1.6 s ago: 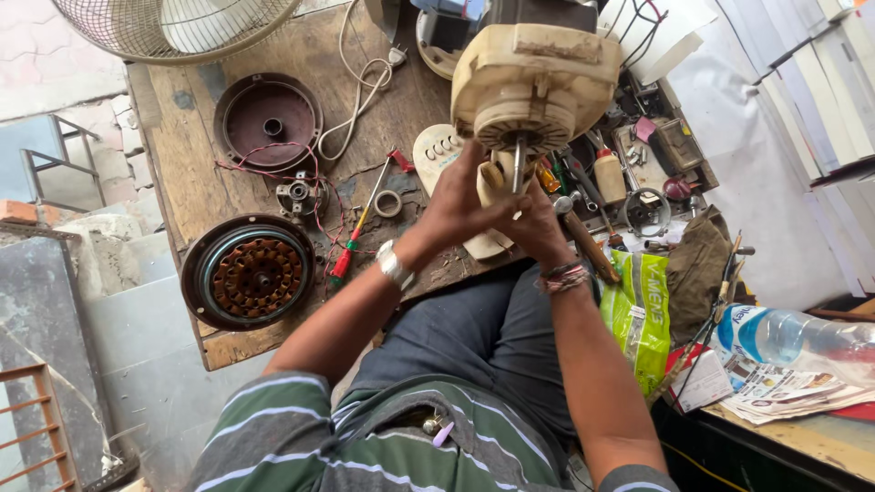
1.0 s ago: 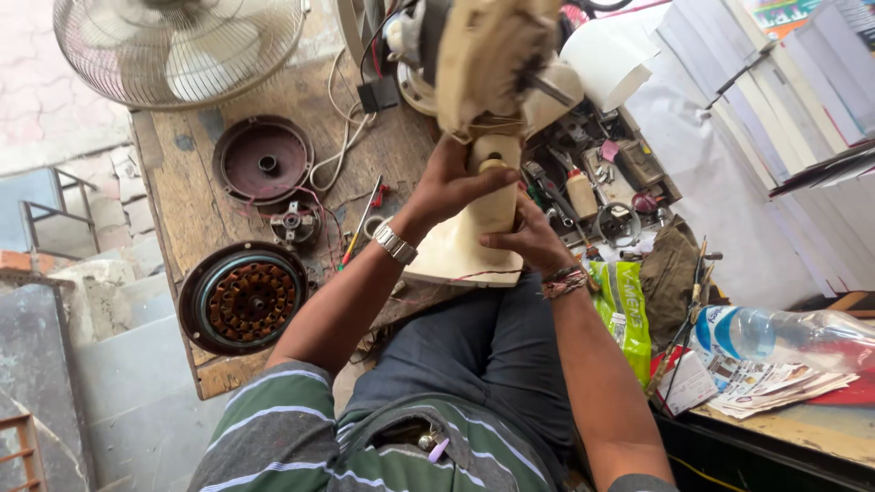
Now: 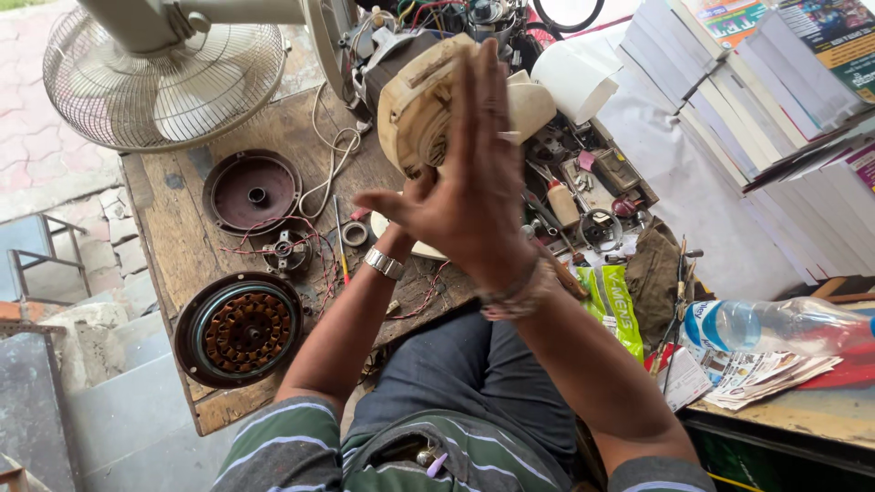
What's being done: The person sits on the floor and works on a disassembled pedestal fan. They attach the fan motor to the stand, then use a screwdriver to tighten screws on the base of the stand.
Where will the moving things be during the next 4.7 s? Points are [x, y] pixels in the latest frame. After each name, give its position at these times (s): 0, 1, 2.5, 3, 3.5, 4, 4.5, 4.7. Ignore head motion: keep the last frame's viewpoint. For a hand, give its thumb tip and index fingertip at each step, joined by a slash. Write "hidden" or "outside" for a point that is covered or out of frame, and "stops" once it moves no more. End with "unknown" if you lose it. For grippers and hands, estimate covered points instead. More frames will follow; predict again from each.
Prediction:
cream fan stand with motor: [427, 144] [460, 163] [454, 202] [466, 188] [426, 192] [405, 198] [408, 199] [402, 196]
left hand: [453, 178]/[460, 143] [476, 167]/[468, 155] [482, 181]/[470, 162] [482, 175]/[452, 134] [386, 150]/[406, 132] [333, 157]/[360, 138] [332, 159]/[361, 140] [331, 160]/[359, 149]
right hand: [373, 198]/[476, 65] [398, 108]/outside [369, 111]/[380, 83] [509, 268]/[507, 254] [457, 292]/[470, 240] [440, 304]/[436, 264] [431, 275]/[424, 225] [424, 274]/[427, 200]

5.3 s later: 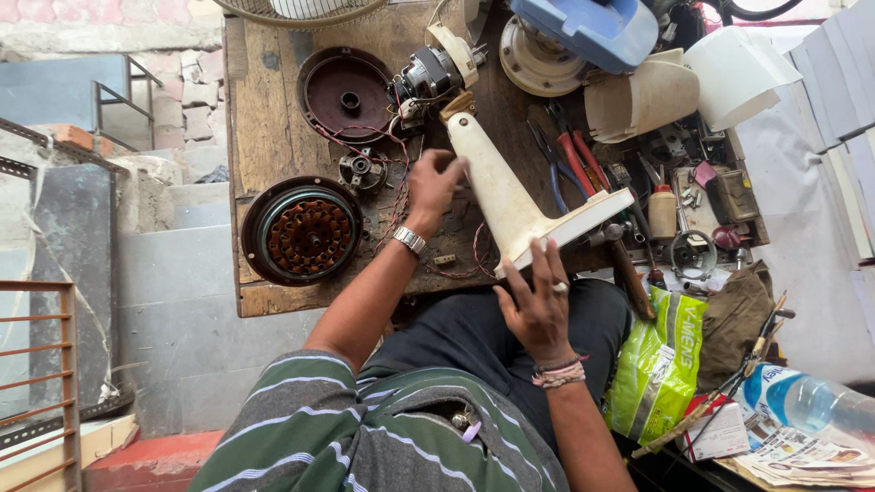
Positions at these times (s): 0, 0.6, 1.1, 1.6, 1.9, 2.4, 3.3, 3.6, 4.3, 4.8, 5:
left hand: [461, 158]/[448, 154] [424, 129]/[402, 126] [413, 62]/[415, 61] [423, 90]/[422, 95] [411, 134]/[418, 120] [360, 109]/[358, 105] [415, 45]/[403, 41] [507, 215]/[498, 197] [486, 248]/[480, 230] [499, 88]/[487, 91] [500, 63]/[496, 52]
right hand: [505, 285]/[512, 260] [567, 298]/[587, 281] [568, 289]/[588, 271] [563, 283]/[573, 268] [564, 284]/[572, 270] [563, 283]/[569, 270] [557, 277]/[562, 263] [568, 278]/[576, 265] [585, 260]/[603, 250] [604, 262]/[616, 255] [603, 262]/[613, 254]

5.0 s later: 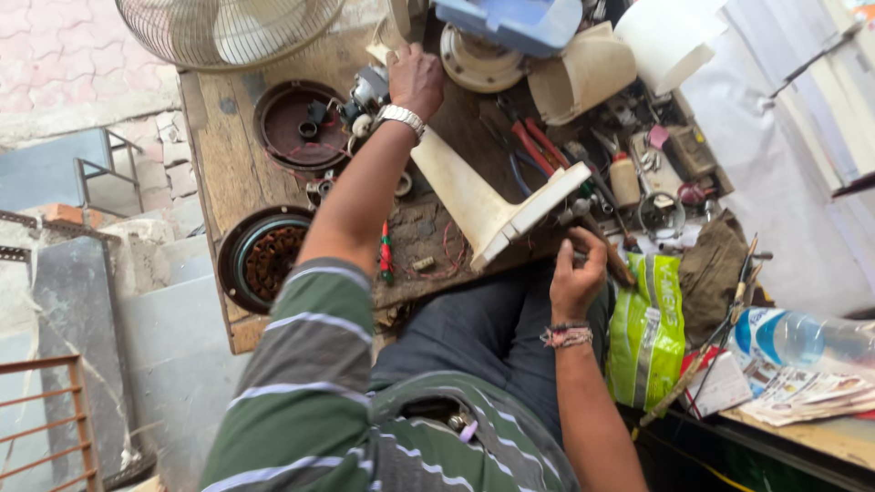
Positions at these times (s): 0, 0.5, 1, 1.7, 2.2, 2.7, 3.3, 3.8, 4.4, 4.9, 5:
cream fan stand with motor: [450, 179] [450, 179] [450, 179] [450, 179] [450, 179] [450, 179] [443, 173] [434, 160] [414, 149] stops
left hand: [433, 70]/[428, 61] [429, 31]/[424, 25] unknown
right hand: [567, 241]/[575, 232] [553, 224]/[564, 216] [553, 228]/[563, 219] [560, 244]/[566, 236] [562, 246]/[575, 232] [500, 259]/[526, 225] [500, 250]/[525, 220] [483, 251]/[506, 215] [474, 241]/[473, 212] [473, 243]/[467, 216] [472, 244]/[466, 218]

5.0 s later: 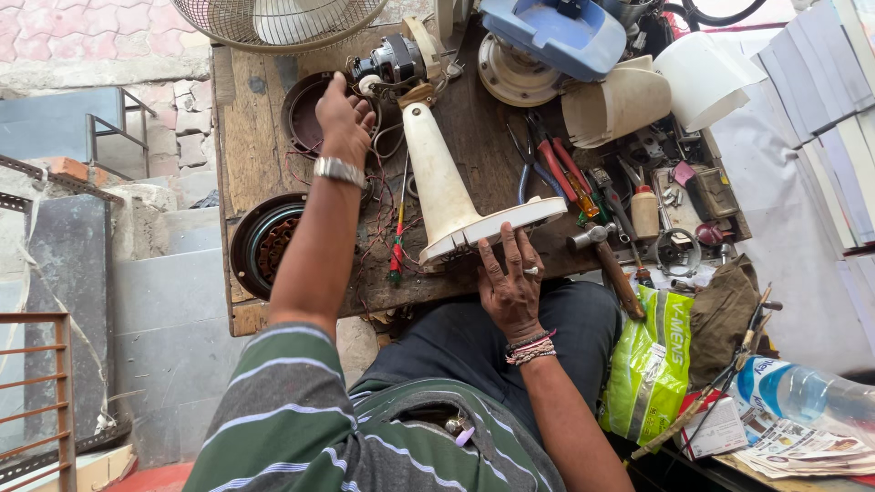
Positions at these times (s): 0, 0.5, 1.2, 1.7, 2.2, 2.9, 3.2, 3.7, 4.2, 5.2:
cream fan stand with motor: [435, 164] [438, 171] [450, 170] [449, 170] [451, 171] [451, 173] stops
left hand: [337, 67]/[352, 81] [460, 235]/[452, 208] [484, 252]/[484, 223] [483, 253]/[483, 223] [485, 253]/[484, 224] [545, 241]/[538, 204] [548, 225]/[551, 202] [545, 226]/[546, 205] [547, 229]/[550, 202] [532, 228]/[535, 202]
right hand: [484, 265]/[482, 238] [552, 265]/[574, 247] [538, 264]/[545, 255] [509, 272]/[525, 238] [487, 269]/[523, 230] [558, 250]/[550, 251] [550, 254]/[546, 254] stops

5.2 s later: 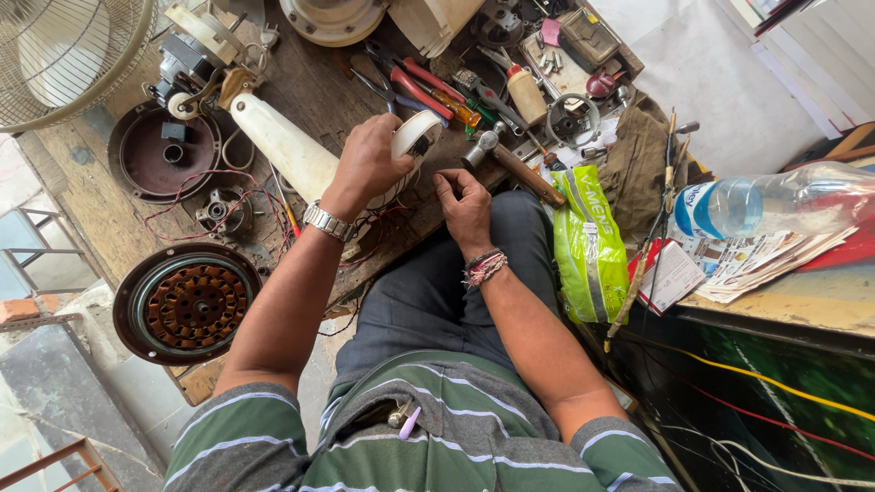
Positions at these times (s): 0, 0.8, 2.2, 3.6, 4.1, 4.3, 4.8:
long dark-handled screwdriver: hidden hidden [578, 164] [500, 210] [474, 210] stops
lime green plastic packet: [588, 245] [588, 245] [591, 268] [570, 166] stops
right hand: [435, 177]/[436, 176] [439, 177]/[440, 176] [576, 189]/[597, 174] [501, 234]/[513, 209] [476, 230]/[488, 207] stops

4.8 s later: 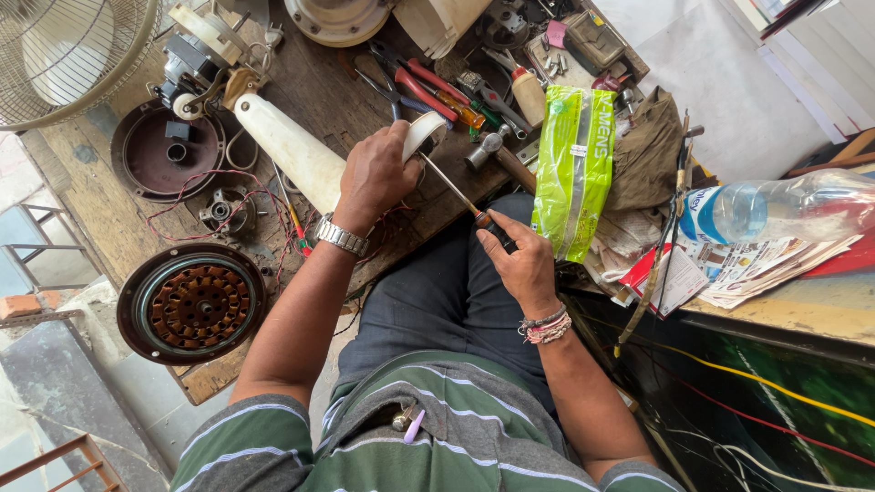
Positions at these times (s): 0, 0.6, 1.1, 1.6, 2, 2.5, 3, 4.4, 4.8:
left hand: [415, 160]/[404, 140] [417, 168]/[418, 113] [419, 164]/[415, 123] stops
right hand: [480, 234]/[492, 212] [484, 238]/[496, 217] [482, 240]/[494, 219] [481, 237]/[493, 217] [484, 234]/[496, 209] [490, 221]/[505, 214] [487, 224]/[496, 216] [488, 233]/[500, 208] [494, 220]/[484, 222]

